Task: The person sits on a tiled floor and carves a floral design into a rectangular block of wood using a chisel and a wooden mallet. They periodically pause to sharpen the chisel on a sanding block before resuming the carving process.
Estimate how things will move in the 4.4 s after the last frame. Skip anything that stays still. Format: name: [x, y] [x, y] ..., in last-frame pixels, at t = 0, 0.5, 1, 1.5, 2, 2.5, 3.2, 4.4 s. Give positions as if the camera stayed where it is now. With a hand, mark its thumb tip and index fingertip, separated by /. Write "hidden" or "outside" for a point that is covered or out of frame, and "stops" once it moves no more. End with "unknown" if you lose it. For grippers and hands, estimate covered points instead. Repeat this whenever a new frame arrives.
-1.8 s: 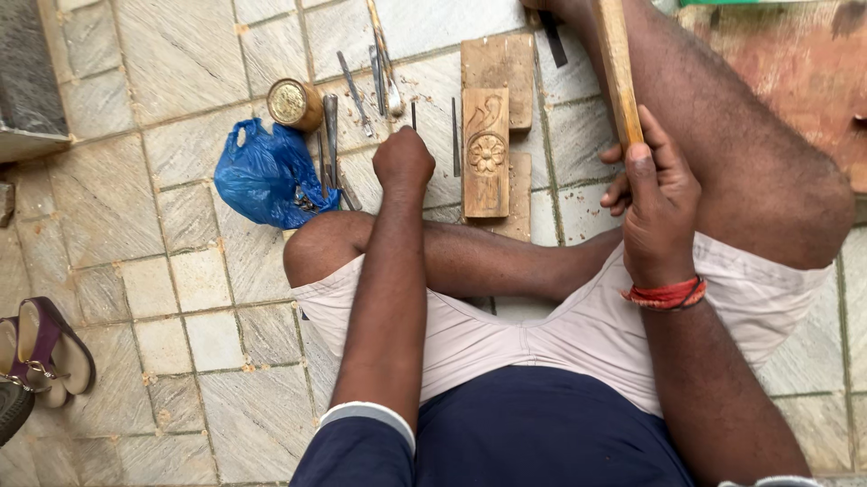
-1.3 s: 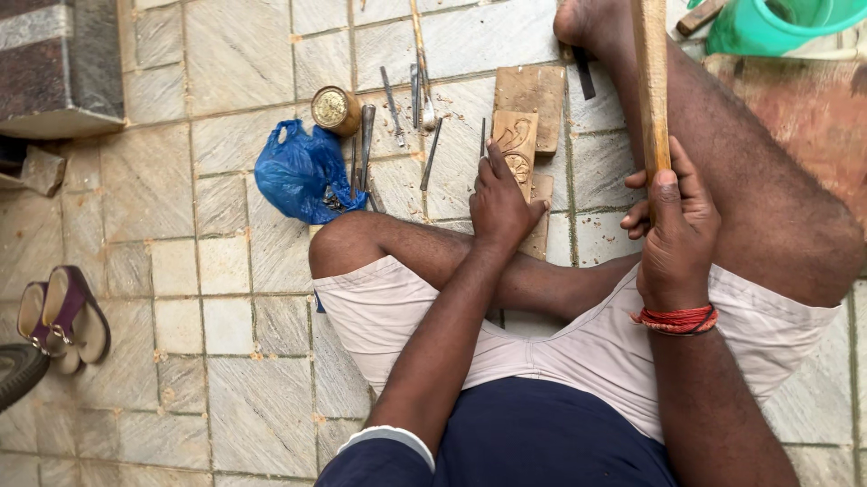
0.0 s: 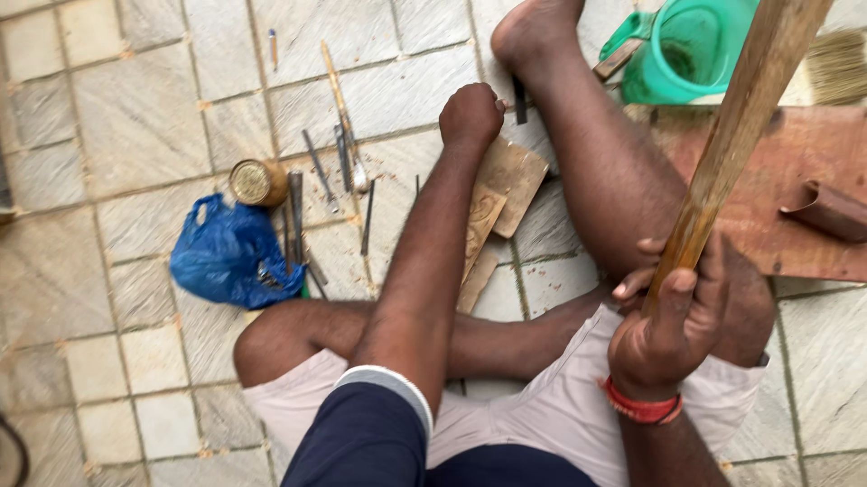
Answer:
wooden mallet stick: [738, 129] [702, 149] [663, 203] [600, 220] [455, 241] [416, 251] [426, 242] [499, 239]
wide flat steel chisel: [520, 101] [492, 90] [406, 215] [431, 230] [436, 226] [441, 224] [443, 223] [482, 217]
left hand: [505, 104]/[491, 110] [484, 110]/[470, 105] [431, 225]/[409, 219] [443, 249]/[437, 234] [445, 249]/[437, 238] [447, 249]/[439, 242] [449, 249]/[437, 242] [466, 246]/[467, 227]
right hand: [689, 274]/[704, 227] [689, 255]/[693, 217] [661, 270]/[672, 225] [600, 279]/[611, 239] [498, 293]/[502, 258] [448, 290]/[448, 256] [462, 289]/[469, 260] [525, 269]/[527, 236]

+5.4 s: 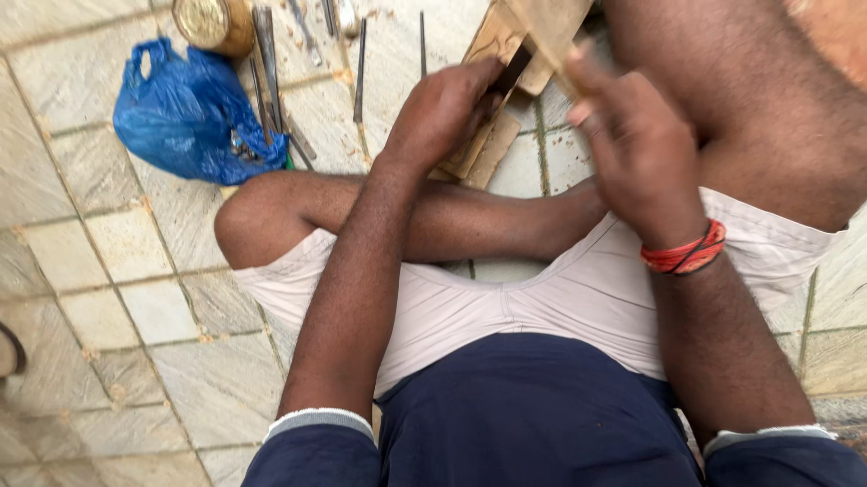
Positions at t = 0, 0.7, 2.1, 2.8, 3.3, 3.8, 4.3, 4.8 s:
wooden mallet stick: [549, 34] [620, 44] [384, 119] [418, 117] [470, 41] [623, 6] outside outside
wide flat steel chisel: [512, 70] [437, 126] [429, 149] [417, 136] [405, 122] [342, 72] [320, 71] [320, 71]
left hand: [496, 97]/[503, 76] [458, 113]/[452, 114] [468, 122]/[461, 146] [473, 127]/[464, 142] [460, 91]/[448, 96] [364, 98]/[352, 95] [397, 62]/[385, 68] [420, 74]/[413, 76]
right hand: [584, 103]/[591, 46] [628, 87]/[638, 38] [484, 134]/[468, 100] [503, 132]/[492, 99] [579, 83]/[574, 44] [624, 33]/outside [634, 20]/outside [630, 20]/outside

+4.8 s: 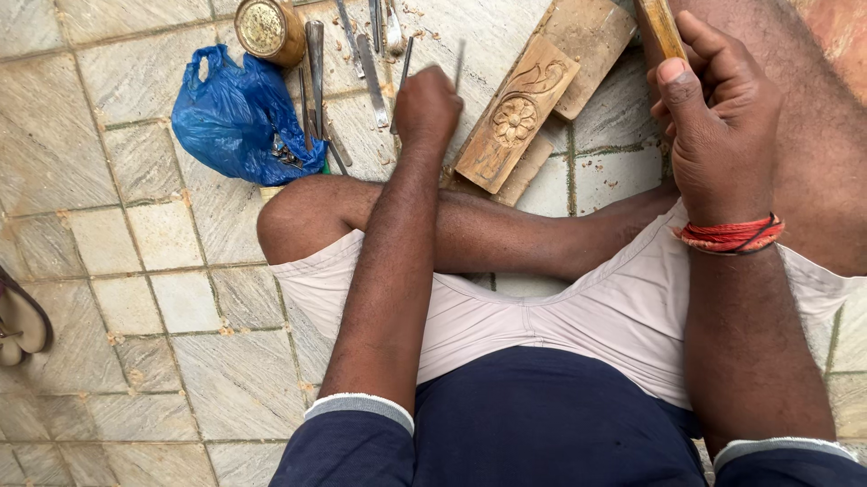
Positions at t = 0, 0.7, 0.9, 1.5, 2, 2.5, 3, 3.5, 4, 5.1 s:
wooden mallet stick: [661, 30] [639, 55] [616, 61] [447, 77] [451, 79] [417, 91] [426, 115] [447, 125] [611, 73] [612, 73]
narrow tapered chisel: [458, 65] [470, 134] [468, 132] [468, 133] [469, 132] [477, 137] [479, 147] [485, 153] [502, 98] [526, 99]
left hand: [454, 94]/[447, 95] [489, 123]/[481, 119] [490, 119]/[481, 116] [494, 122]/[481, 119] [494, 123]/[482, 120] [493, 128]/[471, 121] [491, 131]/[478, 138] [493, 136]/[483, 146] [502, 98]/[487, 72] [521, 91]/[522, 73]
right hand: [667, 62]/[683, 19] [640, 82]/[647, 43] [616, 89]/[626, 45] [523, 139]/[523, 89] [524, 137]/[524, 86] [516, 141]/[511, 106] [510, 140]/[506, 106] [528, 155]/[524, 119] [643, 118]/[656, 70] [634, 107]/[639, 84]

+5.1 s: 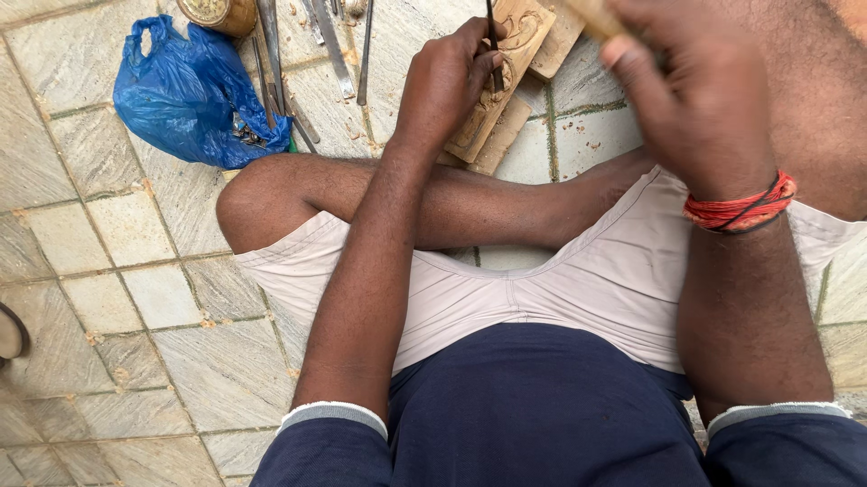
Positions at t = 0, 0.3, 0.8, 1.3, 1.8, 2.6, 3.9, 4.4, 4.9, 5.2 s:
wooden mallet stick: [593, 16] [641, 7] [651, 7] [652, 12] [623, 19] [589, 31] [602, 32] [459, 23] [442, 33] [551, 20]
narrow tapered chisel: [493, 43] [500, 45] [505, 44] [506, 47] [513, 42] [530, 30] [462, 58] [465, 63] [467, 75] [450, 63]
left hand: [501, 51]/[501, 31] [504, 50]/[505, 35] [509, 45]/[511, 34] [511, 50]/[511, 43] [514, 57]/[515, 45] [512, 65]/[515, 54] [477, 69]/[461, 51] [478, 75]/[460, 58] [479, 80]/[461, 63] [463, 73]/[449, 58]
right hand: [619, 53]/[624, 26] [636, 19]/[645, 22] [658, 22]/[659, 24] [658, 26]/[656, 41] [638, 41]/[640, 13] [618, 72]/[626, 12] [611, 75]/[623, 14] [518, 63]/[509, 26] [518, 78]/[523, 46] [578, 51]/[569, 8]

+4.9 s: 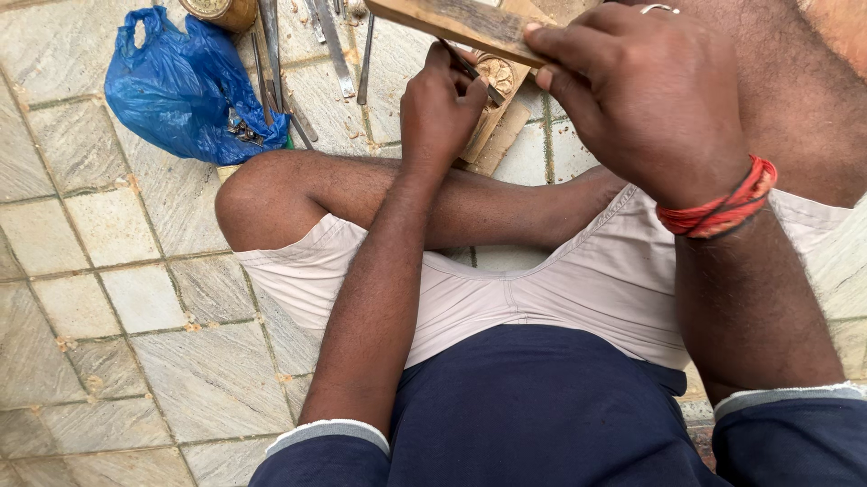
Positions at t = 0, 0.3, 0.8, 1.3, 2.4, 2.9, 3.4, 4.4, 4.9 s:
wooden mallet stick: [461, 23] [573, 13] [595, 13] [586, 16] [407, 26] [443, 43] [424, 28] [456, 32] [496, 29]
narrow tapered chisel: [470, 70] [454, 57] [473, 62] [461, 65] [462, 78] [472, 82] [465, 77] [474, 79] [475, 71]
left hand: [482, 75]/[465, 58] [467, 68]/[453, 52] [484, 77]/[471, 55] [475, 76]/[460, 62] [473, 81]/[451, 79] [477, 86]/[456, 79] [473, 82]/[447, 75] [476, 81]/[448, 57] [479, 79]/[459, 57]
right hand: [536, 71]/[542, 39] [599, 45]/[592, 2] [618, 50]/[615, 8] [611, 49]/[605, 5] [527, 76]/[521, 42] [526, 74]/[524, 40] [531, 74]/[526, 41] [555, 70]/[553, 44] [572, 67]/[571, 40]

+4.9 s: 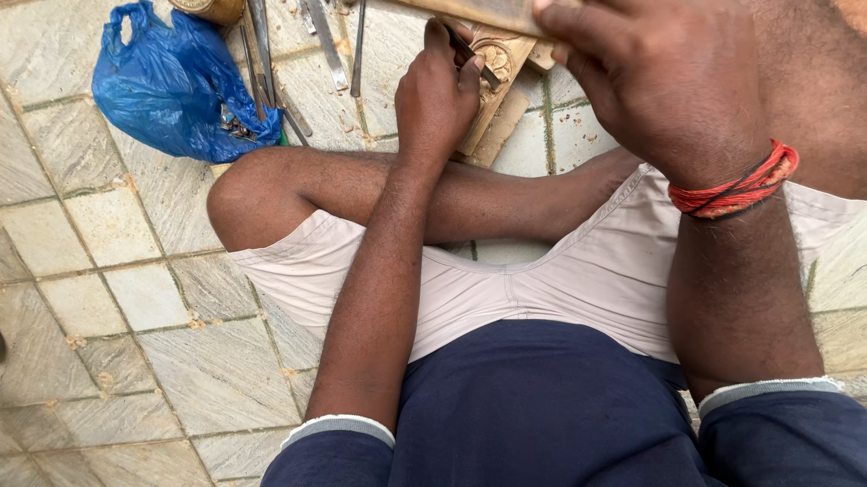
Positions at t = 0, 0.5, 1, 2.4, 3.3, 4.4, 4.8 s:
wooden mallet stick: [481, 12] [468, 11] [484, 15] [621, 17] [671, 3] outside outside
narrow tapered chisel: [469, 55] [473, 59] [478, 54] [471, 49] [459, 70] [444, 56] [438, 51]
left hand: [473, 64]/[452, 42] [475, 64]/[452, 33] [486, 69]/[456, 27] [483, 61]/[470, 43] [475, 69]/[474, 63] [356, 41]/[344, 39] [341, 5]/[344, 4]
right hand: [563, 50]/[560, 22] [575, 52]/[573, 23] [575, 64]/[571, 30] [647, 55]/[646, 11] [678, 19]/[667, 6] outside outside

